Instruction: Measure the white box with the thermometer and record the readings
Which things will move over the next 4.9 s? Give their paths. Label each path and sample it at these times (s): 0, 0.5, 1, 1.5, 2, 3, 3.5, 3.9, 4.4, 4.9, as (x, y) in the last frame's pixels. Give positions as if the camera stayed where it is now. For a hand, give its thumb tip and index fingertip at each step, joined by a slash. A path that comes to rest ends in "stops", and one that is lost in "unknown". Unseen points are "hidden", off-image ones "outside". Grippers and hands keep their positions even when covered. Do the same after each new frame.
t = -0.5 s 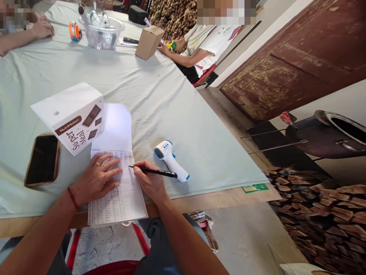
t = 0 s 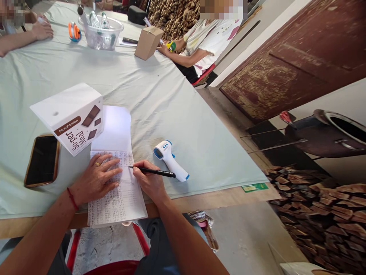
white Super Meal box: (70, 117) (64, 113) (58, 110) (103, 135) (105, 135) hidden (70, 118) stops
white and blue infrared thermometer: (170, 160) (170, 160) (164, 156) (138, 167) (132, 168) (166, 156) (167, 152) (170, 158) stops
black pen: (153, 171) (138, 172) (137, 172) (137, 172) (137, 172) (137, 172) (137, 172) (151, 171) (164, 175) (156, 172)
right hand: (135, 168)/(133, 170) (147, 164)/(136, 154) (158, 159)/(163, 153) (131, 169)/(127, 176) (125, 173)/(124, 177) (156, 158)/(155, 160) (153, 157)/(158, 152) (149, 162)/(140, 156) (145, 164)/(138, 163) (136, 168)/(136, 170)

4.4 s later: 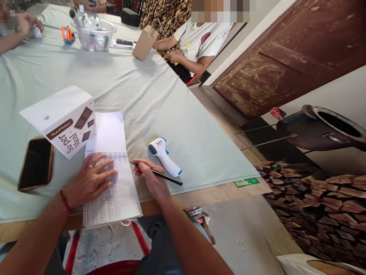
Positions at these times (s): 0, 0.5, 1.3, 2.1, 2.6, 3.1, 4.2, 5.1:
white Super Meal box: (61, 120) (61, 120) (61, 120) (61, 120) (61, 120) (61, 120) (62, 122) (92, 135)
white and blue infrared thermometer: (164, 157) (164, 157) (164, 157) (164, 157) (164, 157) (164, 157) (161, 151) (115, 164)
black pen: (157, 173) (150, 171) (150, 172) (149, 172) (150, 171) (153, 170) (130, 168) (130, 168)
left hand: (110, 182)/(117, 174) (110, 183)/(117, 174) (112, 184)/(117, 174) (112, 186)/(117, 174) (112, 186)/(117, 174) (112, 186)/(117, 174) (79, 150)/(48, 129) (87, 152)/(82, 142)
right hand: (139, 164)/(133, 163) (130, 168)/(131, 170) (131, 168)/(132, 170) (131, 168)/(132, 171) (132, 168)/(133, 171) (134, 167)/(134, 170) (157, 156)/(162, 145) (113, 171)/(117, 177)

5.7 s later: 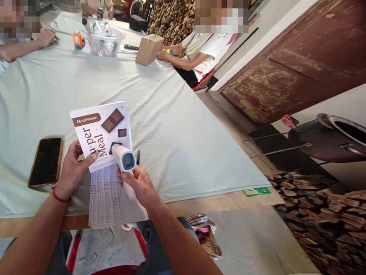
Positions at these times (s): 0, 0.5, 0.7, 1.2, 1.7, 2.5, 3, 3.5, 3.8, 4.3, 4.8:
white Super Meal box: (101, 135) (75, 123) (69, 121) (73, 123) stops
white and blue infrared thermometer: (126, 166) (156, 155) (161, 152) (165, 155) (169, 161) stops
black pen: (138, 158) (138, 158) (138, 158) (138, 158) (142, 169) (147, 178) stops
left hand: (98, 154)/(89, 142) (85, 148)/(69, 137) (80, 147)/(63, 134) (86, 158)/(77, 148) (112, 178)/(119, 175) (112, 180)/(120, 175) stops
right hand: (121, 173)/(120, 174) (148, 155)/(150, 162) (155, 155)/(158, 154) (158, 159)/(163, 152) (143, 166)/(134, 159) (131, 174)/(127, 174) (130, 173)/(126, 176) (131, 173)/(128, 175) stops

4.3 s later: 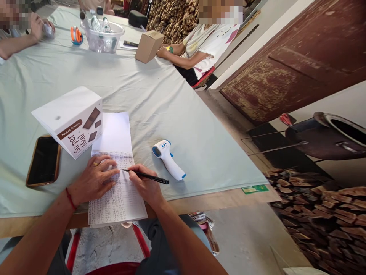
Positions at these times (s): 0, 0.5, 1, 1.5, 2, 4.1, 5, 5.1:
white and blue infrared thermometer: (168, 159) (168, 159) (168, 159) (168, 159) (168, 159) (160, 152) (167, 159) (167, 159)
black pen: (146, 176) (147, 176) (148, 174) (148, 175) (135, 172) (136, 171) (146, 163) (148, 170)
right hand: (131, 172)/(128, 174) (131, 171)/(129, 175) (133, 171)/(130, 174) (133, 171)/(130, 173) (148, 164)/(139, 153) (154, 156)/(153, 153) (146, 166)/(141, 156) (144, 167)/(146, 161)

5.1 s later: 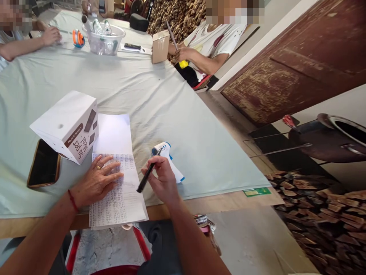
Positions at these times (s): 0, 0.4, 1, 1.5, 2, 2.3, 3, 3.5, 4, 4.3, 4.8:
left hand: (114, 181)/(123, 176) (114, 181)/(123, 176) (114, 182)/(124, 177) (115, 183)/(124, 177) (115, 184)/(124, 177) (115, 184)/(124, 177) (115, 184)/(124, 177) (115, 185)/(124, 177) (115, 184)/(124, 177) (115, 185)/(124, 177) (86, 158)/(51, 143)
right hand: (144, 169)/(146, 162) (143, 165)/(131, 166) (134, 172)/(133, 172) (133, 172)/(131, 174) (135, 172)/(132, 174) (134, 172)/(132, 174) (135, 172)/(133, 174) (135, 172)/(133, 174) (137, 172)/(134, 174) (136, 171)/(134, 173) (149, 166)/(139, 158)

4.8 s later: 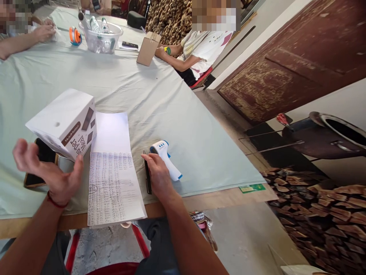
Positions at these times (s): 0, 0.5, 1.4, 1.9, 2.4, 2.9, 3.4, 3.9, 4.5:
white Super Meal box: (64, 124) (75, 130) (95, 141) (63, 126) (72, 123) stops
white and blue infrared thermometer: (166, 160) (162, 154) (123, 172) (151, 157) (156, 151) (166, 158) stops
black pen: (147, 172) (143, 170) (143, 170) (143, 170) (143, 170) (143, 170) (151, 170) (158, 177) (154, 176)
right hand: (146, 164)/(137, 157) (158, 160)/(162, 154) (118, 180)/(116, 180) (144, 160)/(141, 156) (151, 156)/(153, 147) (144, 160)/(147, 156) (147, 168)/(143, 160) (138, 171)/(135, 170) (136, 171)/(133, 172)

